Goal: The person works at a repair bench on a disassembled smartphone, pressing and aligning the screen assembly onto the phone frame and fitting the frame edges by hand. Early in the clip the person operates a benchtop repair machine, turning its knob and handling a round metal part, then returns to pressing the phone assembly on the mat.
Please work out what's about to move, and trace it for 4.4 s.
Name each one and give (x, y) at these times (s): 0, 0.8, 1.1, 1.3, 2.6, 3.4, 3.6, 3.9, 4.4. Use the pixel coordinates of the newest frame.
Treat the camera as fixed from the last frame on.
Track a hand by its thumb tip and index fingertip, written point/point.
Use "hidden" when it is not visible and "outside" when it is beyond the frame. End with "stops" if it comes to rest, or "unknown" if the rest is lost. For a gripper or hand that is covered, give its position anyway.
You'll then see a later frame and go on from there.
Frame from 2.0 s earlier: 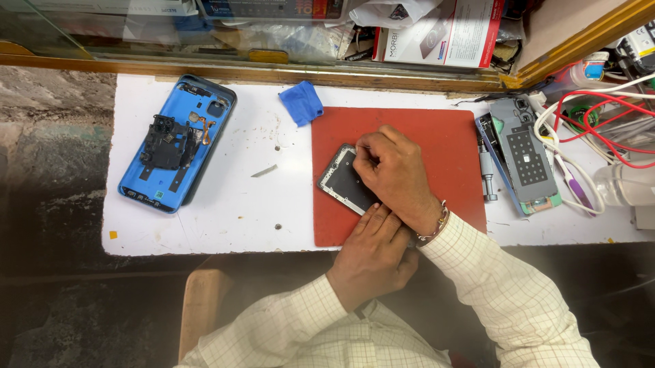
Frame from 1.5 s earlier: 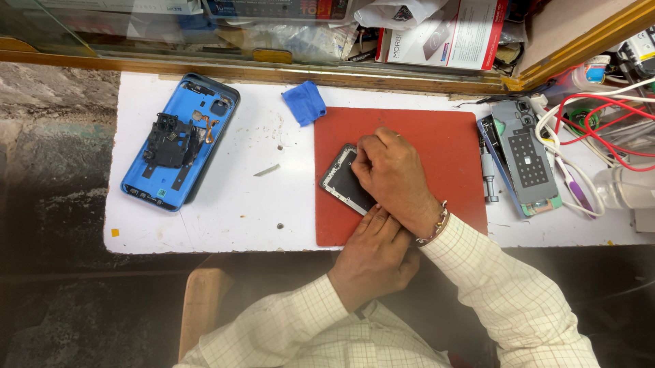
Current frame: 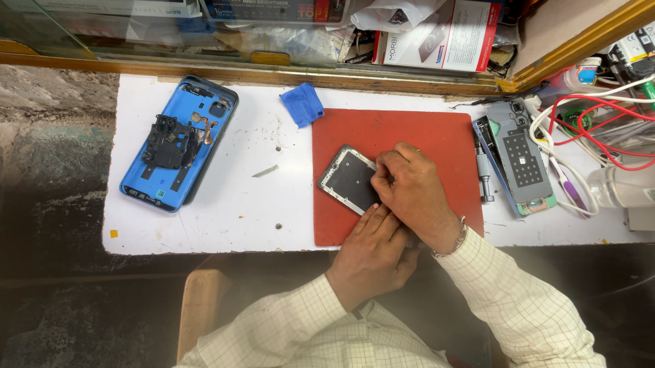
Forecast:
right hand: (378, 171)/(380, 165) (398, 169)/(399, 163) (362, 150)/(363, 145) (362, 150)/(363, 146) (388, 179)/(388, 172) (396, 183)/(396, 174) (397, 183)/(397, 175) (401, 186)/(402, 179) (409, 192)/(411, 185)

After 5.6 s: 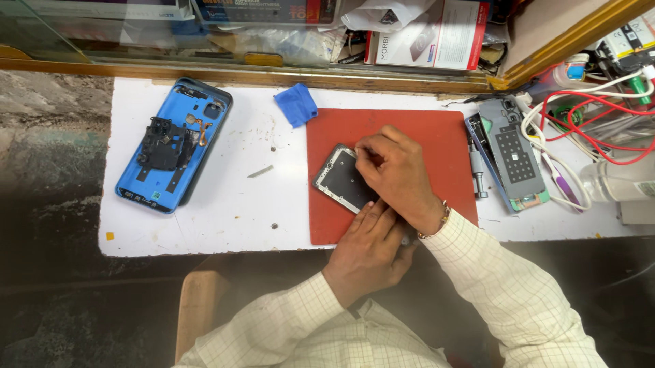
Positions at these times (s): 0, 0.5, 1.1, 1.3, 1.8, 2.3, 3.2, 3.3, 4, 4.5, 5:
right hand: (358, 149)/(359, 145) (356, 158)/(359, 155) (426, 206)/(427, 199) (424, 187)/(427, 180) (352, 148)/(352, 142) (353, 150)/(354, 144) (422, 204)/(425, 200) (424, 205)/(424, 198) (366, 158)/(365, 154) (402, 183)/(399, 180) (381, 173)/(378, 161)

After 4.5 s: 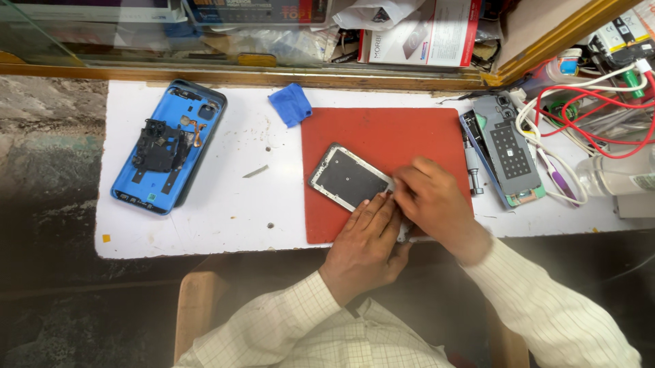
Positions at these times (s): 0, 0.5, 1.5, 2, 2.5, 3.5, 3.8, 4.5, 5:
right hand: (397, 181)/(395, 178) (377, 171)/(373, 160) (371, 166)/(363, 155) (426, 205)/(417, 191) (346, 152)/(337, 143) (400, 165)/(393, 156) (436, 202)/(436, 194) (428, 202)/(426, 192) (425, 199)/(420, 189)

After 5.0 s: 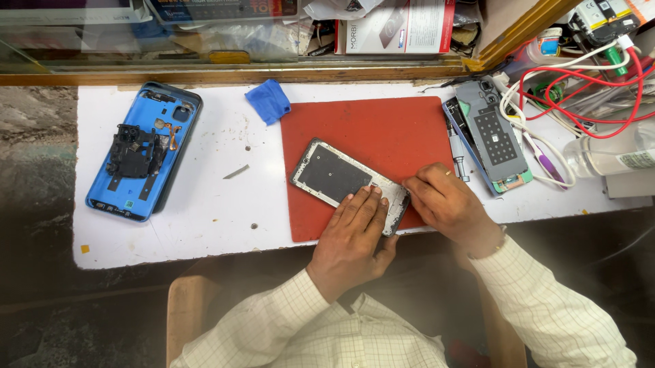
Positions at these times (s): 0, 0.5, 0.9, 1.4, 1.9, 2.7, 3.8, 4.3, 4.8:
left hand: (391, 236)/(381, 201) (392, 237)/(382, 202) (391, 237)/(382, 201) (391, 237)/(383, 201) (392, 237)/(383, 201) (394, 236)/(385, 199) (395, 238)/(385, 202) (393, 236)/(384, 201) (393, 253)/(385, 211)
right hand: (412, 190)/(407, 180) (405, 186)/(399, 177) (403, 187)/(396, 176) (398, 182)/(388, 172) (388, 177)/(380, 167) (374, 169)/(366, 159) (334, 146)/(327, 137) (333, 144)/(324, 135) (472, 189)/(470, 186)

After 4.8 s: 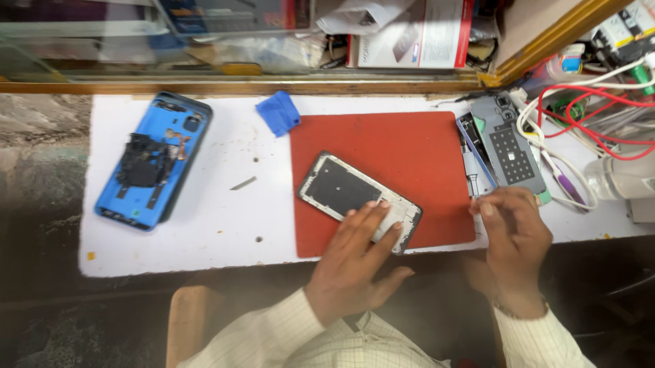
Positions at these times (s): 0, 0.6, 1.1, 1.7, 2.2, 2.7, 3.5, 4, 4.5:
silver and black phone frame: (360, 202) (360, 202) (360, 202) (373, 196) (394, 197) (413, 208) (388, 189) (379, 190) (385, 194)
left hand: (401, 269)/(394, 225) (302, 239)/(284, 208) (326, 212)/(282, 170) (323, 174)/(309, 160) (332, 170)/(329, 150) (344, 169)/(348, 149) (342, 174)/(335, 145) (339, 195)/(332, 165) (343, 194)/(348, 182)
right hand: (485, 206)/(483, 203) (513, 266)/(509, 266) (445, 245)/(440, 238) (457, 214)/(451, 208) (492, 218)/(483, 210) (514, 256)/(504, 245) (469, 201)/(463, 194) (380, 192)/(381, 181) (340, 182)/(343, 179)

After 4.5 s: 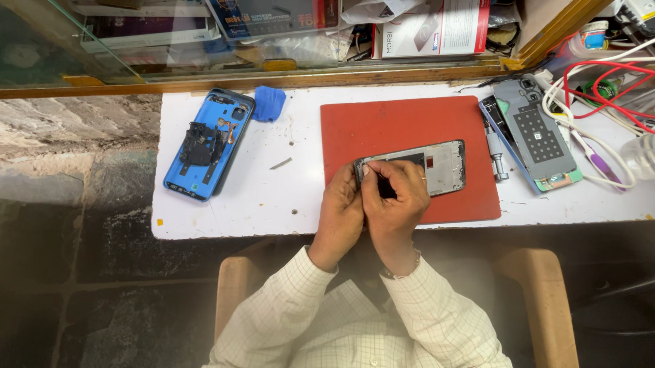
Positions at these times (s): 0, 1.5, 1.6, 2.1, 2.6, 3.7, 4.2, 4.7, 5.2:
right hand: (368, 168)/(371, 165) (459, 148)/(461, 148) (460, 148)/(462, 147) (371, 165)/(374, 164) (469, 144)/(469, 145) (463, 143)/(465, 142) (463, 144)/(464, 142) (450, 146)/(450, 142) (372, 166)/(372, 159)

